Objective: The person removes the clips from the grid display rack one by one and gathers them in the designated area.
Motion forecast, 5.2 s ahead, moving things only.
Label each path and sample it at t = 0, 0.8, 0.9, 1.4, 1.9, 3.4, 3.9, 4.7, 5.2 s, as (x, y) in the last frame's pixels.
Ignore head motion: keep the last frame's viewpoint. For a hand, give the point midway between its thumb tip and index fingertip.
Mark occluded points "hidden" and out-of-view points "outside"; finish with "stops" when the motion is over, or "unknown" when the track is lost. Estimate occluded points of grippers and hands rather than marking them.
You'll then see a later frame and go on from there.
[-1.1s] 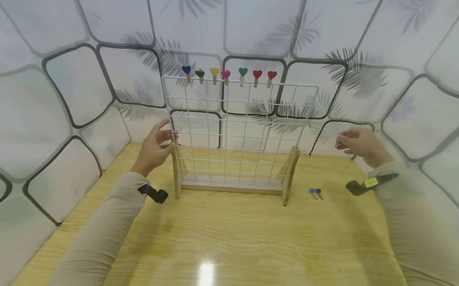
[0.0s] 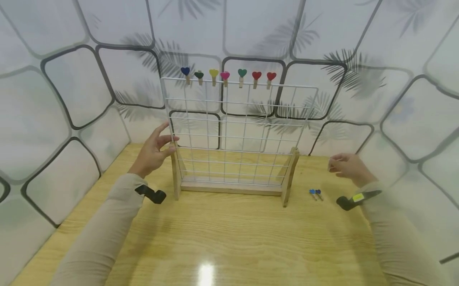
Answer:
white heart clip: (330, 166) (327, 180) (327, 182) (326, 190) (325, 192) stops
right hand: (327, 162) (325, 176) (325, 178) (325, 185) (324, 188) (329, 174) (332, 146) (330, 106) (330, 85)

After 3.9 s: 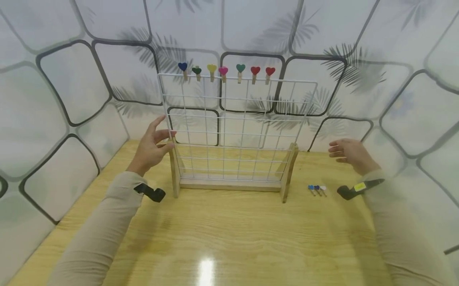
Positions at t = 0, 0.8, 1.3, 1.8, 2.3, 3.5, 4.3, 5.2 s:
right hand: (331, 143) (329, 102) (330, 81) (320, 70) (315, 60) (270, 67) stops

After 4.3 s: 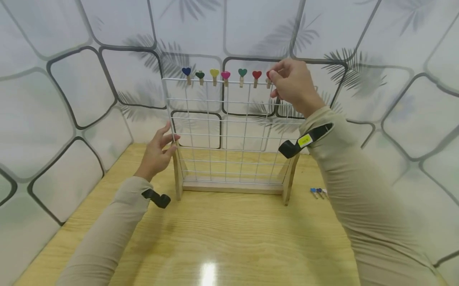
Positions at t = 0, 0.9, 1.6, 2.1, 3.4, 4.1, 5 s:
red heart clip: (270, 79) (269, 78) (275, 68) (294, 87) (324, 155) (337, 171) (341, 188)
right hand: (269, 74) (270, 73) (276, 62) (294, 83) (323, 151) (336, 166) (340, 184)

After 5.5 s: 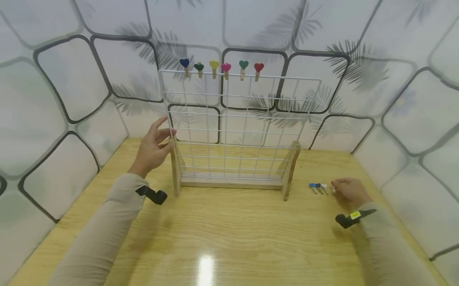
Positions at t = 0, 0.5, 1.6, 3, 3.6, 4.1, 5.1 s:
right hand: (331, 183) (330, 186) (334, 183) (346, 95) (312, 65) (267, 66) (255, 66)

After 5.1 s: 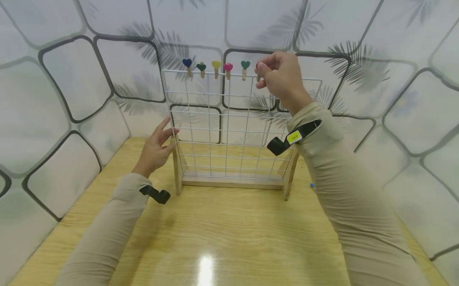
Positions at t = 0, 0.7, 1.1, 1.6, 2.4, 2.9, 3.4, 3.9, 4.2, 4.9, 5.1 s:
red heart clip: (258, 71) (265, 67) (277, 84) (303, 115) (328, 141) (339, 155) (340, 165) (341, 174) (342, 181) (338, 190) (338, 191)
right hand: (257, 67) (265, 62) (277, 81) (302, 111) (326, 137) (336, 151) (336, 161) (339, 170) (339, 176) (337, 187) (337, 187)

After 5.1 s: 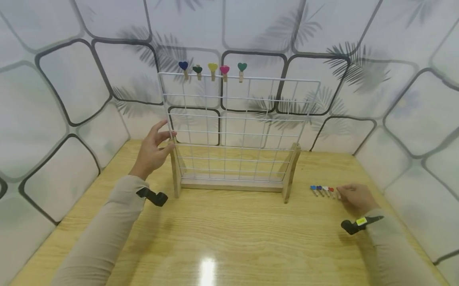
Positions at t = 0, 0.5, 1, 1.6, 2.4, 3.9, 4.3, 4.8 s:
right hand: (337, 189) (337, 191) (343, 180) (348, 145) (332, 100) (254, 61) (245, 61) (243, 65)

